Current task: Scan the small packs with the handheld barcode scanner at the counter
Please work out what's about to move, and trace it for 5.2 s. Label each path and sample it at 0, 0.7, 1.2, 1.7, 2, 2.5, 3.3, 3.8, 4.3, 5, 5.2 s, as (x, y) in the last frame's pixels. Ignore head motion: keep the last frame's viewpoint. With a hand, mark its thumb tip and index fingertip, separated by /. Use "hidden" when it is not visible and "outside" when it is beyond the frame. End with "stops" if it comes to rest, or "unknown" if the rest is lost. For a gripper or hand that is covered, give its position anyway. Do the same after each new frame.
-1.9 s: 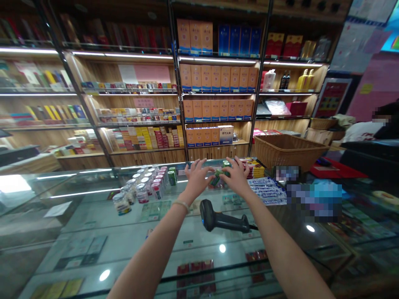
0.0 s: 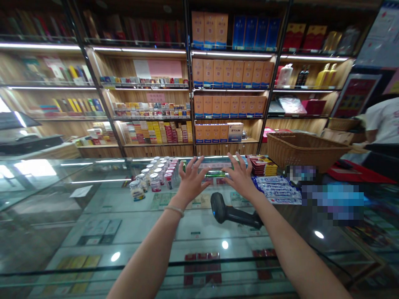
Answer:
small green gum pack: (215, 174) (214, 178) (211, 182) stops
left hand: (210, 182)/(209, 172) (206, 182)/(207, 179) (205, 186)/(204, 183) stops
right hand: (224, 178)/(223, 172) (222, 180)/(220, 177) (218, 182)/(218, 170) (224, 224)/(227, 196) (231, 218)/(229, 207) (228, 220)/(226, 207) (229, 216)/(227, 204) (231, 212)/(230, 203) (229, 215)/(230, 206) (229, 206)/(232, 182) (225, 187)/(223, 175)

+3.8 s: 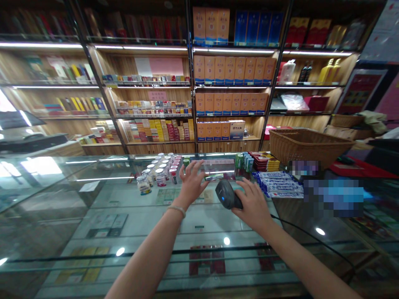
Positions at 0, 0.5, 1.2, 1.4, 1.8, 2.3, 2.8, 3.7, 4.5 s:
small green gum pack: (214, 176) (214, 176) (213, 175) (212, 176) (210, 174) (211, 175) (212, 176) (208, 177) (184, 174)
left hand: (208, 181)/(207, 178) (208, 181)/(207, 178) (207, 180)/(206, 177) (208, 180)/(207, 177) (207, 180)/(205, 177) (208, 181)/(208, 177) (211, 182)/(211, 177) (207, 181)/(207, 179) (183, 177)/(185, 176)
right hand: (235, 205)/(233, 196) (233, 208)/(233, 199) (233, 198)/(235, 176) (228, 181)/(226, 169) (218, 177)/(218, 172) (217, 176)/(218, 172) (216, 177)/(216, 174) (215, 176)/(215, 175) (190, 172)/(191, 171)

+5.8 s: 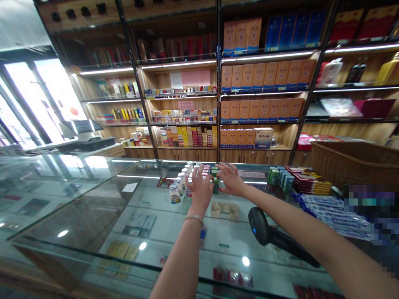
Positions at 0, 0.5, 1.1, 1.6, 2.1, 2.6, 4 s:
left hand: (211, 184)/(212, 179) (210, 183)/(212, 177) (211, 183)/(212, 175) (213, 183)/(211, 168) (221, 181)/(218, 168) (226, 182)/(224, 169) (249, 181)/(250, 168)
right hand: (218, 188)/(217, 178) (215, 186)/(216, 178) (215, 184)/(216, 175) (221, 186)/(218, 170) (236, 182)/(232, 168) (253, 183)/(252, 169) (280, 177)/(286, 163)

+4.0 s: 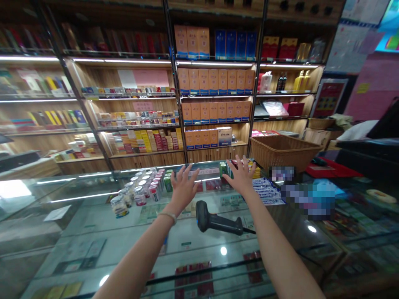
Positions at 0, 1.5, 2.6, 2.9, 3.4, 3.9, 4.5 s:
small green gum pack: (223, 171) (222, 169) (221, 173) (213, 180) (202, 192) stops
left hand: (198, 182)/(199, 171) (217, 173)/(221, 165) (216, 172)/(218, 172) (208, 179)/(210, 178) (199, 187)/(199, 187) (197, 191)/(199, 189) (200, 197)/(201, 195)
right hand: (224, 174)/(227, 161) (223, 173)/(223, 164) (223, 172)/(223, 171) (216, 178)/(216, 177) (205, 186)/(205, 185) stops

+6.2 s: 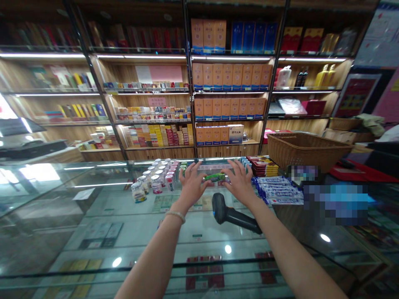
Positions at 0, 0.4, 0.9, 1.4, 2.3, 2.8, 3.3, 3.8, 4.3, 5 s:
black handheld barcode scanner: (232, 215) (232, 215) (232, 215) (232, 215) (231, 211) (230, 205) (230, 208) (230, 206) (230, 212) (232, 214)
right hand: (226, 181)/(222, 172) (226, 179)/(223, 173) (223, 180)/(221, 175) (224, 179)/(222, 176) (228, 221)/(228, 208) (231, 214)/(228, 203) (228, 217)/(226, 202) (230, 215)/(228, 205) (230, 222)/(228, 209) (218, 172)/(219, 172)

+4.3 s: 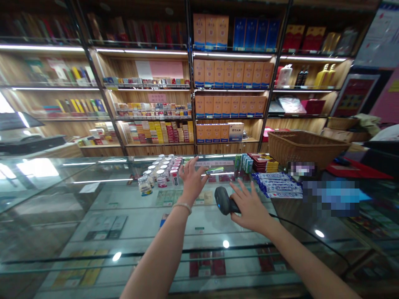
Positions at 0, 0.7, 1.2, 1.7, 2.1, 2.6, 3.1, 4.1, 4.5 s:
small green gum pack: (215, 170) (214, 170) (215, 171) (218, 172) (218, 174) (202, 169) (191, 172) (184, 179) (183, 178)
left hand: (207, 175)/(206, 171) (207, 176)/(207, 171) (208, 176)/(207, 171) (211, 177)/(210, 168) (214, 176)/(214, 174) (198, 172)/(198, 168) (186, 174)/(186, 172) (179, 178)/(181, 173) (179, 178)/(180, 173)
right hand: (233, 213)/(230, 202) (221, 167)/(221, 167) (223, 172)/(222, 168) (223, 171)/(223, 168) (222, 173)/(221, 171) (205, 167)/(205, 166) (192, 170)/(193, 169) (186, 177)/(187, 173) (190, 174)/(187, 170)

